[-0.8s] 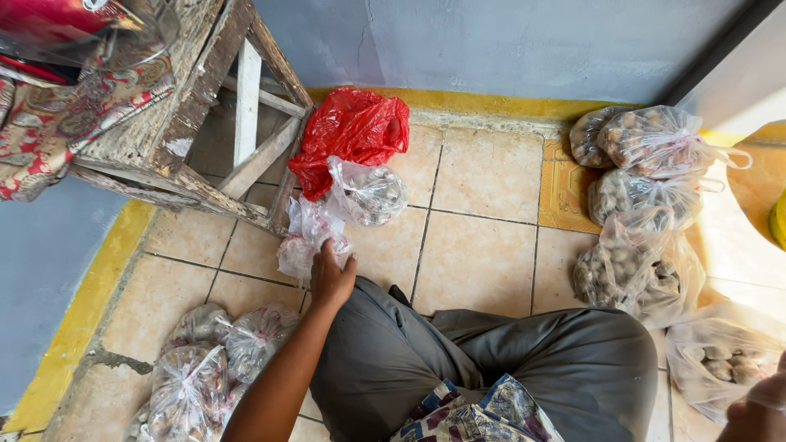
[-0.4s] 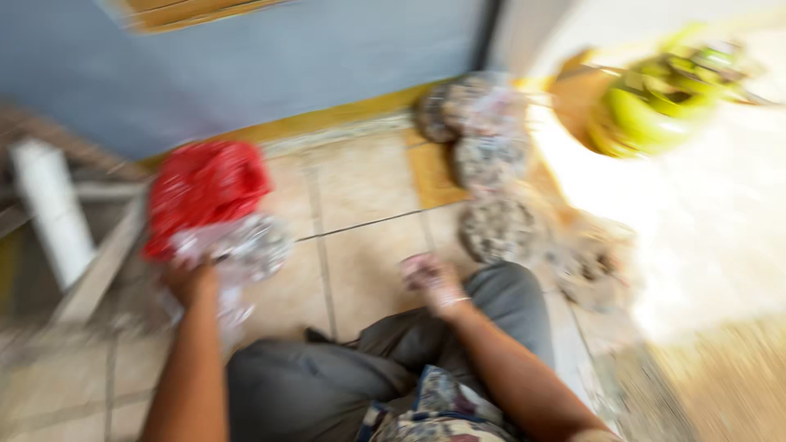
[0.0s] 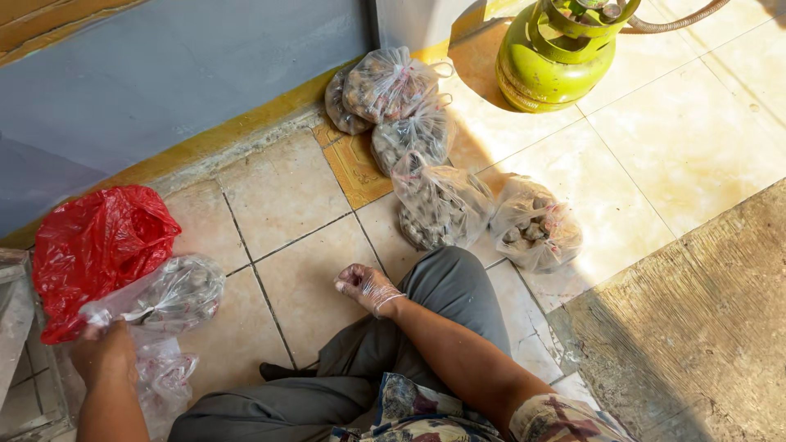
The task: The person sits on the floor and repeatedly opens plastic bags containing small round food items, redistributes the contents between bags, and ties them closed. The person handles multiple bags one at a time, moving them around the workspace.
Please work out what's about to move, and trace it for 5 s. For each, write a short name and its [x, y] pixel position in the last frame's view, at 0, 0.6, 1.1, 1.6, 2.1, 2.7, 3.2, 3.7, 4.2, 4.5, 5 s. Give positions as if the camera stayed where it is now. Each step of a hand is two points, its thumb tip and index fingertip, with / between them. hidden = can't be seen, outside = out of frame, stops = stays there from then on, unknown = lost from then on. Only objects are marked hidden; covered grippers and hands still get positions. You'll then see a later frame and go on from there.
clear plastic bag of grey round food balls: [172, 295] [196, 302] [264, 330] [295, 303] [304, 297] [322, 299] [313, 303] [318, 297] [323, 285] [317, 287] [326, 288]
left hand: [123, 302]/[119, 301] [217, 344]/[207, 313] outside/[276, 399] [263, 364]/[243, 322] [273, 357]/[252, 319] [307, 363]/[280, 324] [304, 365]/[270, 324] [314, 365]/[277, 321] [314, 360]/[281, 319] [306, 350]/[274, 316] [314, 359]/[283, 317]
right hand: [333, 286]/[336, 283] [332, 282]/[335, 279] [298, 358]/[298, 357] [323, 301]/[314, 261] [331, 293]/[332, 263] [353, 301]/[348, 271] [343, 302]/[341, 280] [352, 298]/[346, 273] [318, 304]/[318, 295] [316, 299]/[314, 286] [341, 291]/[352, 289]

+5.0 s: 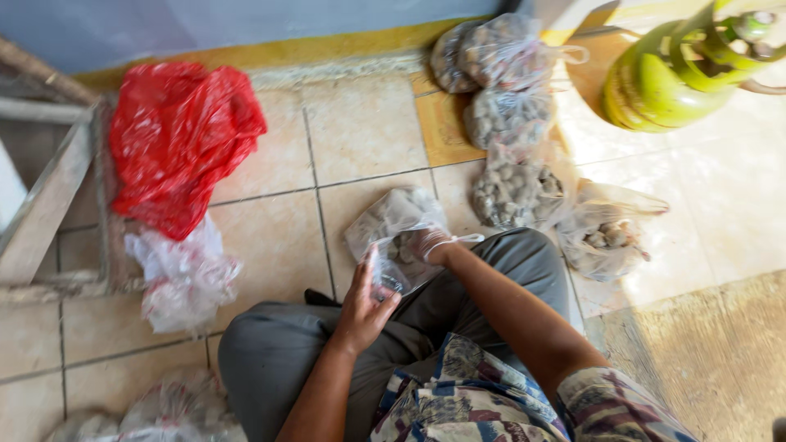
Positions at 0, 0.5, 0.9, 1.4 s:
clear plastic bag of grey round food balls: [398, 233] [413, 239] stops
left hand: [395, 295]/[373, 245] [388, 296]/[364, 249] [384, 298]/[357, 253] [382, 298]/[356, 254]
right hand: [403, 243]/[411, 244] [484, 263]/[481, 248] [569, 273]/[569, 266] [611, 272]/[640, 269]

